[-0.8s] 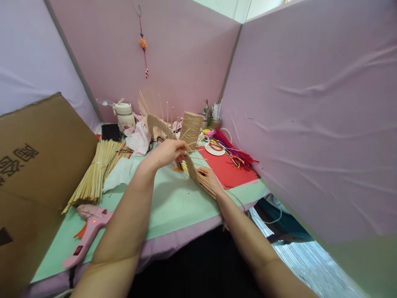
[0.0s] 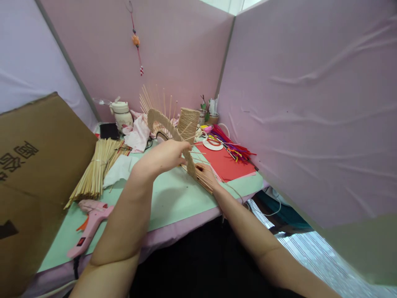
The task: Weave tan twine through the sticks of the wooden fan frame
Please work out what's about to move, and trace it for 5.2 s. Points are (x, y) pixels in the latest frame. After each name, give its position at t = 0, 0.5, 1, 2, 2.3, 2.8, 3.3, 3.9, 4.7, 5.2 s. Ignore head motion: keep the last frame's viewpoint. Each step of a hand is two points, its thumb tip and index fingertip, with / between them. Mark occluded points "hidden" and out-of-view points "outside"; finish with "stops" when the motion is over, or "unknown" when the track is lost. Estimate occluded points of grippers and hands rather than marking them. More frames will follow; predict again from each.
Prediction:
woven wooden fan frame: (172, 137) (172, 138) (172, 137) (169, 131) (160, 127) (153, 122) (148, 114) (146, 121) (149, 125) (150, 124)
tan twine strand: (231, 187) (230, 187) (216, 168) (218, 180) (218, 192) (201, 163) (198, 144) (211, 183) (233, 177) (236, 180)
left hand: (183, 159)/(190, 153) (189, 157)/(191, 159) (189, 152)/(189, 156) (185, 145)/(184, 147) (175, 134)/(175, 135) (165, 119)/(162, 115) (165, 117)/(169, 104) (175, 128)/(175, 132) (182, 134)/(179, 137) (182, 134)/(180, 137)
right hand: (190, 168)/(190, 171) (192, 165)/(192, 169) (214, 166)/(215, 170) (201, 166)/(204, 172) (198, 156)/(197, 154) (192, 153)/(191, 153) (193, 138)/(193, 143) (195, 143)/(194, 142) (219, 147)/(218, 149) (227, 142)/(228, 145)

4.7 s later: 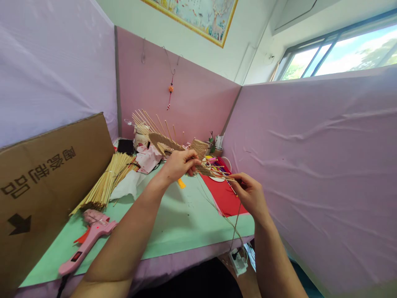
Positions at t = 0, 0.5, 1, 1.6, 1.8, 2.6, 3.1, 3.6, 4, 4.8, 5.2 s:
woven wooden fan frame: (176, 151) (176, 151) (177, 152) (178, 150) (175, 149) (176, 148) (174, 148) (175, 147) (175, 147) (180, 152) (185, 155)
tan twine strand: (239, 209) (242, 213) (241, 219) (242, 213) (233, 215) (230, 217) (236, 210) (243, 211) (239, 219) (219, 215) (218, 221)
left hand: (199, 163)/(197, 165) (199, 163)/(197, 165) (201, 163)/(199, 166) (199, 163)/(197, 166) (199, 160)/(196, 162) (207, 165)/(196, 153) (212, 164)/(194, 151) (214, 166)/(193, 153) (213, 165)/(193, 152) (205, 170)/(201, 164) (207, 173)/(204, 166)
right hand: (228, 179)/(227, 181) (237, 177)/(236, 179) (231, 186)/(230, 190) (234, 180)/(233, 183) (220, 180)/(221, 184) (219, 177)/(220, 181) (229, 177)/(227, 178) (239, 172)/(237, 176) (227, 179)/(227, 185) (209, 190)/(209, 189) (215, 184)/(212, 181)

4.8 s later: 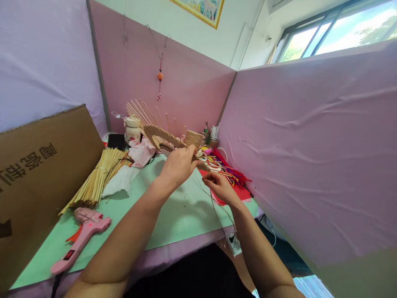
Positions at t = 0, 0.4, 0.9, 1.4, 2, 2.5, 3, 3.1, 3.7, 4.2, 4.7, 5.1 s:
woven wooden fan frame: (172, 144) (177, 148) (158, 130) (152, 124) (151, 128) (155, 129) (169, 131) (172, 132) (178, 150) (188, 140) (174, 150) (177, 154)
tan twine strand: (214, 205) (213, 211) (198, 181) (196, 188) (193, 191) (193, 195) (210, 195) (210, 196) (210, 199) (210, 204) (224, 210) (199, 199)
left hand: (199, 162)/(194, 155) (200, 164)/(198, 158) (170, 134)/(169, 122) (161, 131)/(168, 119) (174, 131)/(169, 124) (177, 135)/(173, 132) (191, 146)/(198, 132) (192, 147)/(201, 134) (180, 157)/(192, 160) (198, 157)/(195, 160) (183, 167)/(177, 167) (194, 169)/(192, 164)
right hand: (203, 181)/(203, 180) (210, 175)/(206, 172) (197, 138)/(193, 141) (185, 127)/(182, 131) (182, 137)/(181, 138) (187, 146)/(186, 147) (205, 155)/(200, 152) (208, 156)/(203, 153) (219, 164)/(215, 165) (229, 182)/(225, 182) (206, 183)/(204, 188) (211, 179)/(208, 184)

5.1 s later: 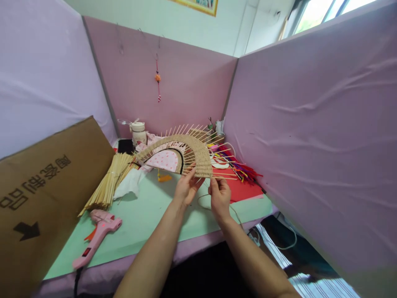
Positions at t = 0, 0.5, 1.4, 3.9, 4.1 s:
tan twine strand: (202, 199) (203, 199) (201, 203) (241, 206) (237, 207)
left hand: (196, 169)/(195, 163) (205, 175)/(203, 173) (203, 175)/(204, 170) (206, 180)/(204, 181) (205, 180)/(203, 181)
right hand: (213, 177)/(212, 182) (209, 182)/(205, 180) (207, 186)/(204, 184) (235, 178)/(235, 179) (229, 178)/(231, 182)

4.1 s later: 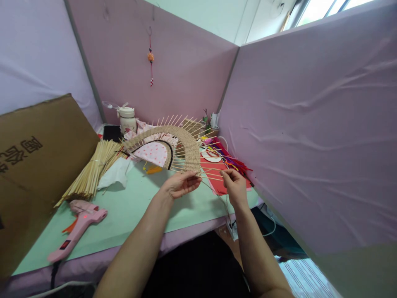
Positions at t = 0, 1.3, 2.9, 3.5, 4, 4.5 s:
tan twine strand: (227, 199) (208, 187) (214, 190) (209, 185) (216, 191) (228, 196)
right hand: (221, 171)/(222, 174) (203, 163)/(205, 168) (206, 164)/(207, 167) (198, 160)/(200, 164) (205, 164)/(206, 166) (213, 164)/(214, 166)

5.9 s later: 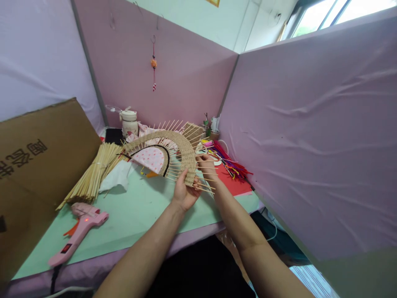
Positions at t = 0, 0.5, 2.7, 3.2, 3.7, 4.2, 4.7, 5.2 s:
woven wooden fan frame: (163, 151) (163, 151) (162, 152) (163, 152) (164, 152) (164, 155) (161, 157) (151, 162)
tan twine strand: (205, 178) (209, 181) hidden hidden (203, 173) (201, 180) (198, 182) (179, 181)
left hand: (189, 169)/(196, 170) (190, 170)/(195, 170) (190, 170)/(197, 167) (190, 170)/(197, 167) (191, 172)/(200, 166) (197, 215)/(200, 220) (177, 155)/(173, 141) (166, 160)/(162, 145)
right hand: (195, 155)/(195, 159) (199, 160)/(201, 164) unknown

